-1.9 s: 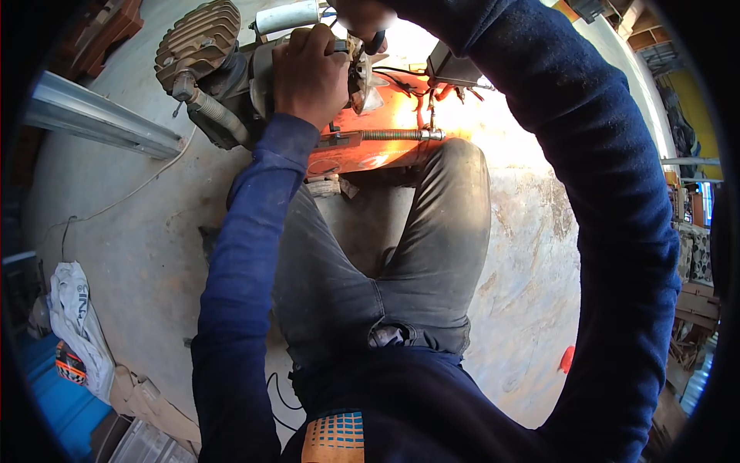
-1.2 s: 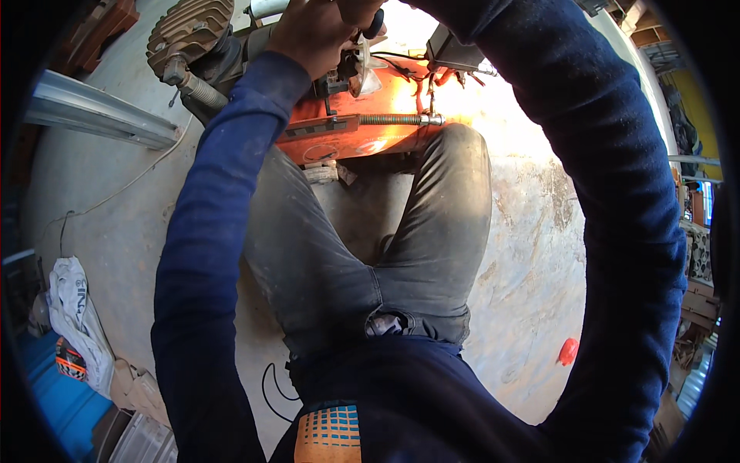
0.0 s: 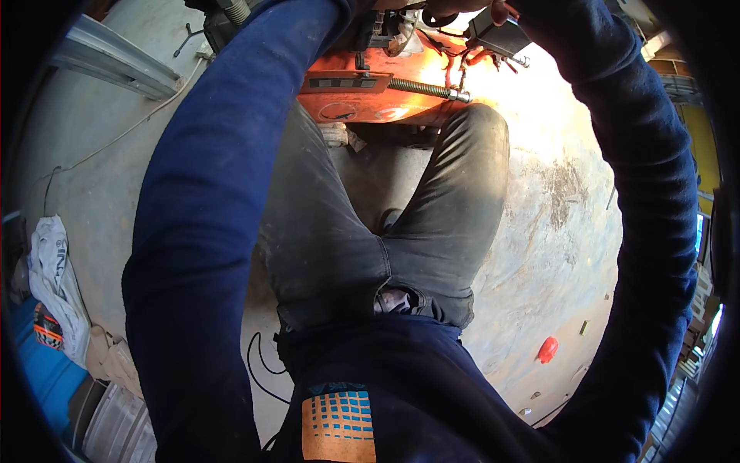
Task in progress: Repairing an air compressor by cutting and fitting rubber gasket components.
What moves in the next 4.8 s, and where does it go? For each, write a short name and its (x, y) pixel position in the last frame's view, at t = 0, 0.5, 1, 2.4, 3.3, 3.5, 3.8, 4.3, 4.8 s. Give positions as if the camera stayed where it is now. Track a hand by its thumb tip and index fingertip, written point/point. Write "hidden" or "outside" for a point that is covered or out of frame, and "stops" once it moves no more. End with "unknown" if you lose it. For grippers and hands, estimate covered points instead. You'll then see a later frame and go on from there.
large black-handled scissors: (428, 12) (409, 22) (406, 52) (391, 70) hidden hidden hidden hidden (391, 42)
left hand: outside outside outside outside (405, 0)/outside outside outside outside outside
right hand: (443, 22)/(445, 2) (424, 46)/(426, 32) (413, 57)/(429, 66) (403, 79)/(411, 91) (394, 60)/(394, 59) (394, 55)/(397, 61) (390, 58)/(392, 63) (402, 54)/(408, 59) (401, 60)/(408, 69)

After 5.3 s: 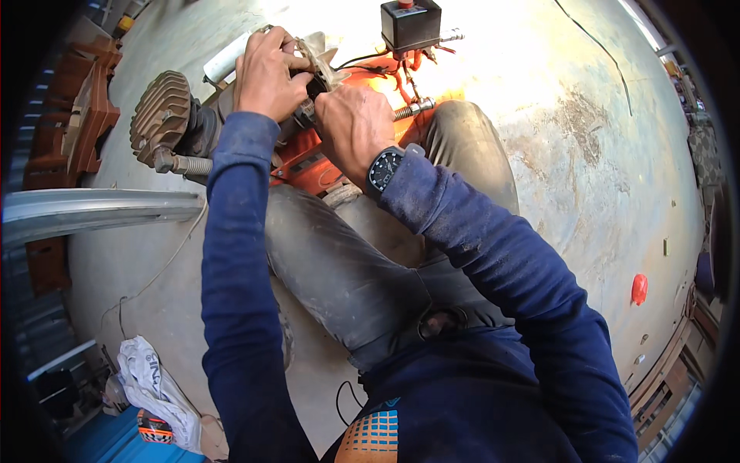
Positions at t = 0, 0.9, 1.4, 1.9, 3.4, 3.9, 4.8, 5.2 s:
large black-handled scissors: hidden hidden (323, 129) (337, 129) (431, 153) (503, 133) (420, 54) (337, 1)
short black rubber strip: (301, 72) (287, 81) (297, 67) hidden (268, 137) hidden hidden hidden
left hand: (306, 75)/(309, 67) (309, 94)/(307, 87) (303, 72)/(301, 67) (300, 61)/(297, 58) (286, 141)/(282, 140) (297, 232)/(285, 223) (356, 106)/(354, 107) (364, 135)/(347, 126)
right hand: (332, 119)/(338, 124) (326, 126)/(330, 126) (334, 138)/(346, 136) (344, 135)/(359, 132) (459, 189)/(468, 148) (498, 177)/(502, 161) (399, 98)/(409, 84) (337, 38)/(355, 21)

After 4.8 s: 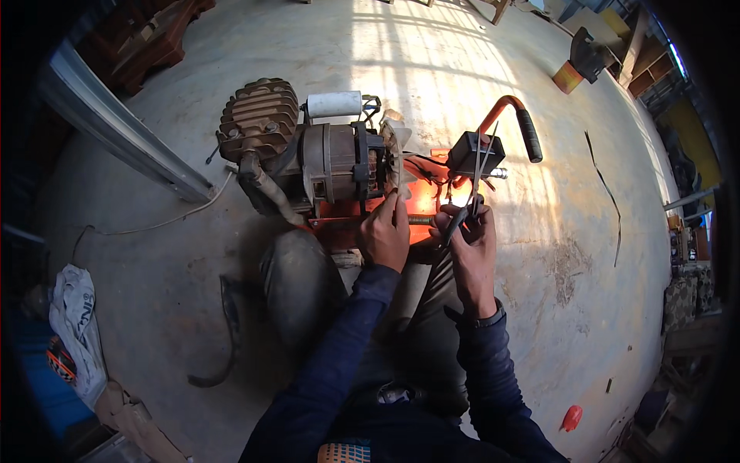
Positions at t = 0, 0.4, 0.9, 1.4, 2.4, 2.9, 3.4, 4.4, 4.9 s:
large black-handled scissors: (474, 191) (433, 110) (426, 180) (444, 113) (419, 109) (404, 189) (419, 149) (484, 322) (505, 305)
dirty white plastic fan: (395, 156) (395, 160) (393, 159) (394, 159) (395, 158) (390, 151) (388, 155) (387, 167) (377, 158)
left hand: (402, 202)/(399, 201) (395, 225)/(384, 211) (389, 264)/(381, 251) (393, 268)/(387, 257) (397, 271)/(393, 261) (401, 273)/(397, 262) (402, 273)/(398, 263) (357, 253)/(347, 240) (327, 238)/(283, 228)
right hand: (444, 218)/(454, 209) (419, 142)/(439, 134) (400, 196)/(423, 180) (422, 140)/(432, 133) (408, 134)/(423, 123) (405, 208)/(421, 193) (397, 172)/(414, 156) (482, 319)/(487, 324) (375, 179)/(395, 136)

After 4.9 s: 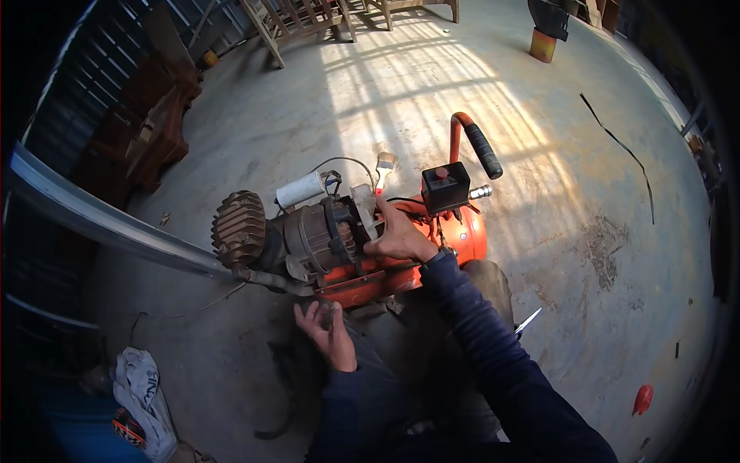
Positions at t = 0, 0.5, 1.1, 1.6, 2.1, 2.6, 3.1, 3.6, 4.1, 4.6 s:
orange air compressor: (361, 252) (361, 252) (363, 256) (336, 280) (311, 276) (307, 269) (322, 253) stops
dirty white plastic fan: (367, 215) (378, 213) (377, 213) (332, 258) (310, 250) (304, 247) (303, 241) (304, 251) stops
left hand: (331, 304)/(296, 302) (259, 180)/(229, 178) (263, 177)/(244, 182) (246, 174)/(237, 173) (241, 168)/(232, 167) (218, 163)/(212, 161) (313, 256)/(284, 255) (315, 262)/(289, 269) (319, 267)/(300, 269) (329, 273)/(308, 274)
right hand: (361, 241)/(372, 193) (376, 236)/(376, 204) (364, 233)/(370, 211) (323, 289)/(342, 252) (288, 272)/(318, 224) (485, 358)/(416, 381) (326, 245)/(312, 223) (320, 247)/(314, 218) (322, 242)/(314, 219) (333, 240)/(325, 223)

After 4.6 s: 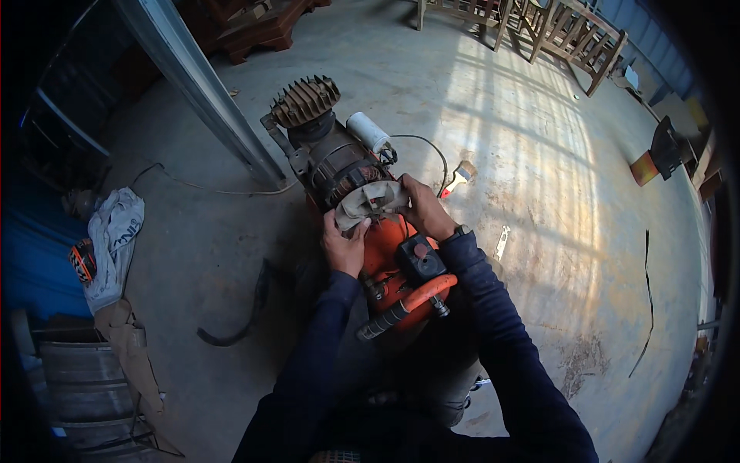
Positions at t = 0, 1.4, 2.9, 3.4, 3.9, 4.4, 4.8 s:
dirty white plastic fan: (371, 204) (520, 289) (551, 278) (548, 283) (523, 284) (299, 351) (306, 356)
left hand: (374, 237)/(355, 225) (438, 280)/(413, 262) (525, 303)/(531, 291) (520, 286)/(519, 276) (491, 292)/(500, 271) (287, 359)/(280, 311) (295, 364)/(294, 341)
right hand: (397, 211)/(400, 193) (514, 306)/(518, 299) (566, 317)/(558, 292) (547, 326)/(544, 299) (524, 325)/(522, 304) (518, 215)/(495, 217) (420, 221)/(420, 220)

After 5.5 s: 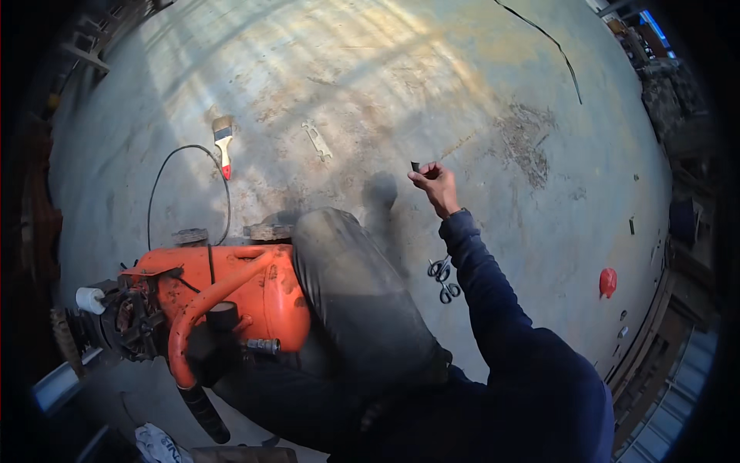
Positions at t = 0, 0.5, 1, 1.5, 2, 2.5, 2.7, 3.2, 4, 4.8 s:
dirty white plastic fan: (243, 456) (237, 451) (229, 445) outside (166, 445) (112, 415) (141, 444) (183, 433) (288, 407) hidden
small black rubber piece: (415, 167) (468, 262) (447, 278) (424, 294) (399, 310) (491, 328) (467, 340) (478, 270) hidden (176, 419)
left hand: outside/(219, 456) outside/(152, 462) (207, 453)/(174, 407) (190, 448)/(184, 419) (114, 367)/(128, 342) (116, 383)/(137, 360) (138, 412)/(163, 382) (181, 453)/(157, 426) (286, 401)/(270, 403) (168, 426)/(169, 418)
right hand: (411, 176)/(421, 174) (473, 260)/(475, 260) (441, 265)/(438, 263) (397, 297)/(394, 296) (406, 308)/(403, 306) (487, 328)/(486, 327) (468, 336)/(467, 335) (480, 276)/(474, 275) (174, 362)/(177, 343) (195, 426)/(177, 426)

